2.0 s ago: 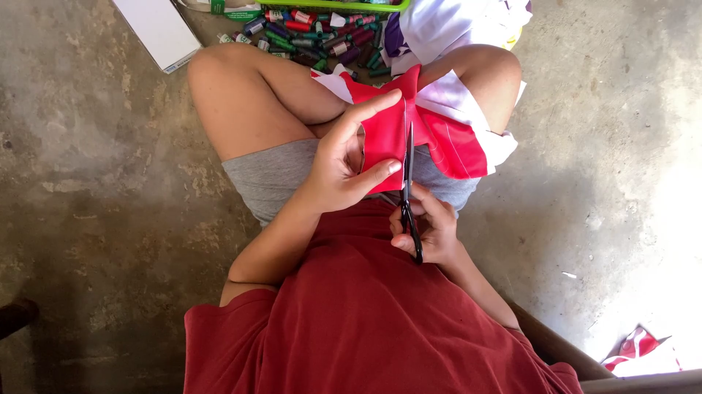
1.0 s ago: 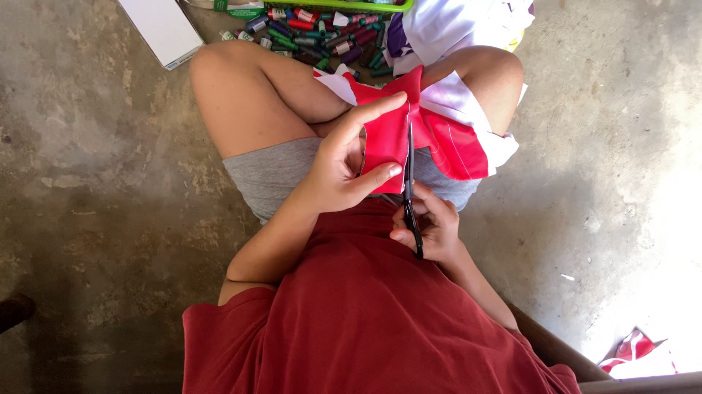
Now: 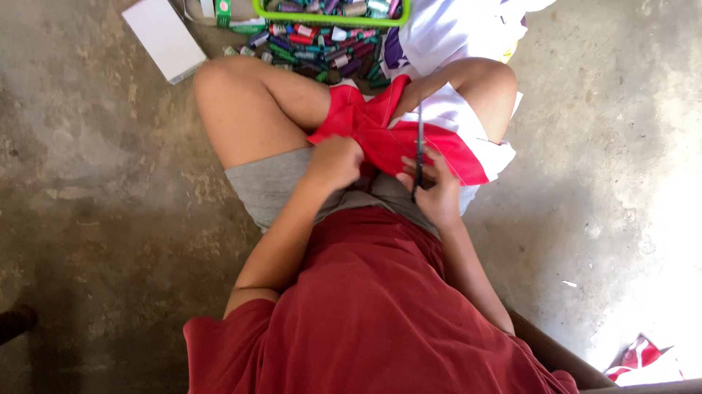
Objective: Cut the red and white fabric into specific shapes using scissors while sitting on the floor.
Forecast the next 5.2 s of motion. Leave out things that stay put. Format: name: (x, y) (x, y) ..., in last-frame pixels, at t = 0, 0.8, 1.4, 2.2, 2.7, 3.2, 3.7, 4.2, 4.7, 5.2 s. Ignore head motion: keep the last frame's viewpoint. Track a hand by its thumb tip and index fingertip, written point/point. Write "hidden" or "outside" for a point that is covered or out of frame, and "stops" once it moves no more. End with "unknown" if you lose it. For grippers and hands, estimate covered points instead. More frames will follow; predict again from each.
black-handled scissors: (420, 151) (406, 143) (432, 147) (470, 160) (422, 184) (423, 185) (422, 183) (387, 181) (411, 173) (398, 183)
red and white striped fabric: (408, 136) (419, 139) (417, 142) (437, 126) (444, 119) (444, 117) (449, 130) (427, 135) (434, 128) (427, 134)
left hand: (352, 162)/(356, 164) (392, 186)/(407, 180) (378, 128)/(382, 121) (384, 120)/(384, 68) (404, 106)/(398, 32) (410, 122)/(394, 27) (406, 132)/(418, 68) (343, 141)/(330, 169) (340, 143)/(339, 178) (353, 124)/(353, 120)
right hand: (399, 176)/(421, 147) (386, 174)/(408, 142) (420, 167)/(429, 140) (452, 194)/(464, 155) (432, 230)/(417, 182) (436, 232)/(416, 185) (444, 229)/(415, 182) (403, 214)/(383, 182) (423, 214)/(404, 169) (400, 227)/(398, 177)

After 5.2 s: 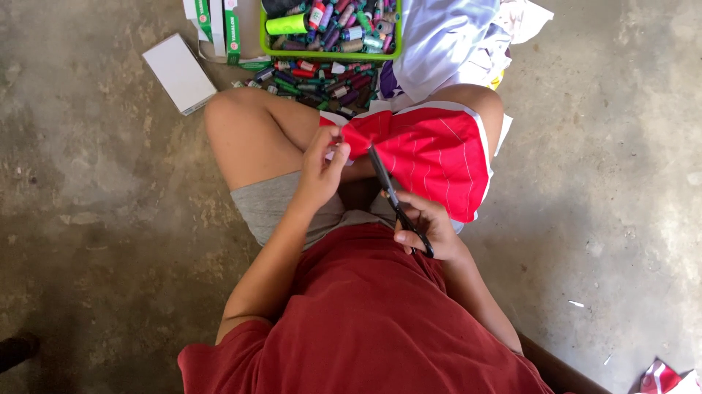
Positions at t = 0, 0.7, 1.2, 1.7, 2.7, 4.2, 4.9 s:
black-handled scissors: (392, 197) (411, 193) (425, 166) (433, 202) (533, 146) (427, 189) (430, 193)
red and white striped fabric: (417, 151) (411, 151) (394, 165) (387, 182) (444, 134) (458, 129) (458, 130)
left hand: (349, 143)/(349, 140) (315, 153)/(313, 161) (356, 200)/(343, 186) (336, 225)/(341, 220) (398, 156)/(396, 163) (414, 131)/(416, 78) (412, 130)/(406, 64)
right hand: (395, 238)/(392, 191) (409, 226)/(411, 187) (430, 197)/(431, 166) (446, 227)/(434, 201) (501, 174)/(532, 152) (445, 237)/(411, 201) (450, 233)/(415, 200)

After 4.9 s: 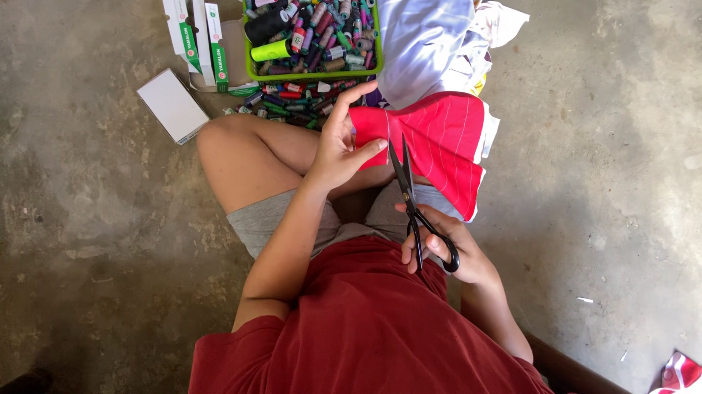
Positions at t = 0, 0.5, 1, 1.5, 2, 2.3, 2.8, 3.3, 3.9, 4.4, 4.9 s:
red and white striped fabric: (428, 140) (429, 144) (425, 143) (422, 142) (421, 142) (420, 142) (417, 144) stops
left hand: (385, 144)/(371, 82) (397, 156)/(383, 92) (395, 162)/(380, 94) (399, 170)/(384, 100) (398, 177)/(376, 107) (397, 180)/(379, 108) (393, 181)/(378, 113) (391, 179)/(376, 115) (391, 181)/(380, 109) (394, 188)/(381, 113) (393, 188)/(382, 114)
right hand: (430, 240)/(398, 210) (418, 242)/(396, 208) (416, 249)/(397, 206) (413, 251)/(396, 205) (410, 254)/(397, 205) (404, 254)/(396, 205) (399, 256)/(394, 205) (395, 253)/(392, 205) (402, 250)/(392, 207) (401, 253)/(394, 208) (394, 249)/(394, 206)

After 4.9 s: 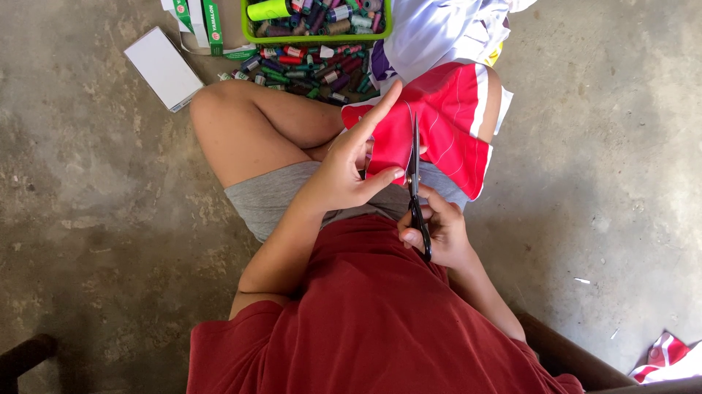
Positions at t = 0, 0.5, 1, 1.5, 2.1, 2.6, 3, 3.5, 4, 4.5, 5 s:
red and white striped fabric: (429, 124) (428, 124) (428, 125) (428, 126) (428, 127) (426, 127) (425, 127) (422, 128) (421, 129) (418, 131) (416, 132)
left hand: (404, 170)/(396, 86) (403, 171)/(396, 88) (398, 173)/(390, 89) (396, 176)/(387, 91) (396, 177)/(387, 90) (394, 179)/(383, 91) (392, 181)/(381, 93) (389, 181)/(377, 91) (387, 184)/(376, 94) (384, 183)/(373, 91) (385, 189)/(374, 97)

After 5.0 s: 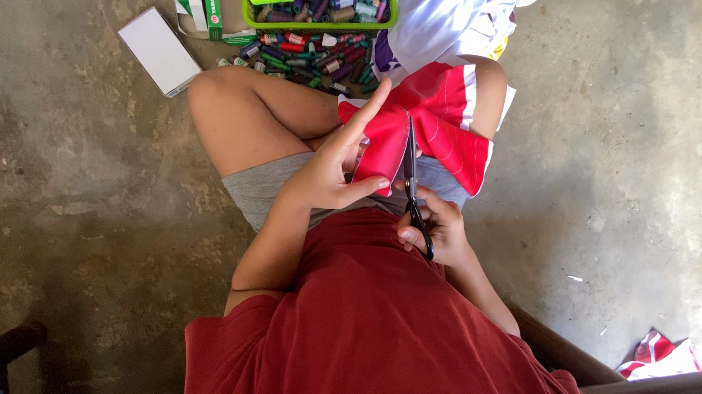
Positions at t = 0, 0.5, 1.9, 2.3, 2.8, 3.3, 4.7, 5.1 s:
black-handled scissors: (411, 187) (415, 189) (405, 186) (405, 186) (405, 179) (408, 145) (386, 79) (446, 80)
red and white striped fabric: (426, 124) (425, 122) (419, 124) (418, 124) (415, 120) (411, 123) (420, 109) (403, 113)
left hand: (391, 182)/(383, 86) (384, 173)/(397, 104) (395, 153)/(384, 86) (395, 156)/(383, 85) (385, 140)/(369, 77) (375, 172)/(380, 169) (420, 200)/(424, 178) (331, 124)/(336, 160)
right hand: (397, 231)/(396, 189) (402, 235)/(401, 190) (391, 230)/(394, 188) (388, 227)/(393, 186) (392, 224)/(399, 185) (422, 170)/(422, 142) (384, 107)/(386, 69) (428, 119)/(443, 83)

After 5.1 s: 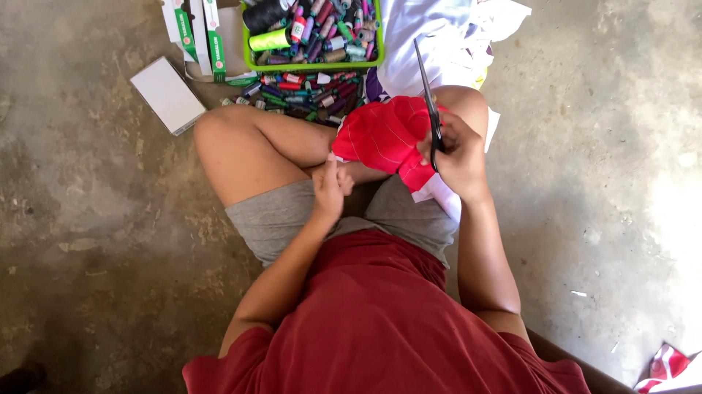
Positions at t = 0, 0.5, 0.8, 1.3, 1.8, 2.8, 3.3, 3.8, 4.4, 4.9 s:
black-handled scissors: (431, 109) (418, 166) (438, 202) (420, 184) (412, 169) (380, 197) (477, 53) (551, 130) (437, 142) (444, 144)
red and white striped fabric: (395, 140) (394, 152) (387, 170) (367, 176) (367, 174) (363, 173) (390, 106) (435, 135) (440, 125) (439, 138)
left hand: (329, 152)/(335, 185) (372, 167)/(373, 182) (378, 210)/(367, 239) (336, 178)/(354, 175) (359, 191)/(369, 194) (340, 183)/(345, 179) (344, 88)/(351, 79) (404, 224)/(405, 233) (399, 132)/(392, 129) (414, 155)/(415, 166)
right hand: (418, 145)/(429, 113) (409, 205)/(417, 172) (417, 234)/(440, 185) (409, 217)/(424, 181) (402, 199)/(413, 170) (376, 221)/(378, 192) (458, 92)/(472, 52) (526, 164)/(543, 141) (421, 167)/(439, 145) (427, 170)/(445, 149)

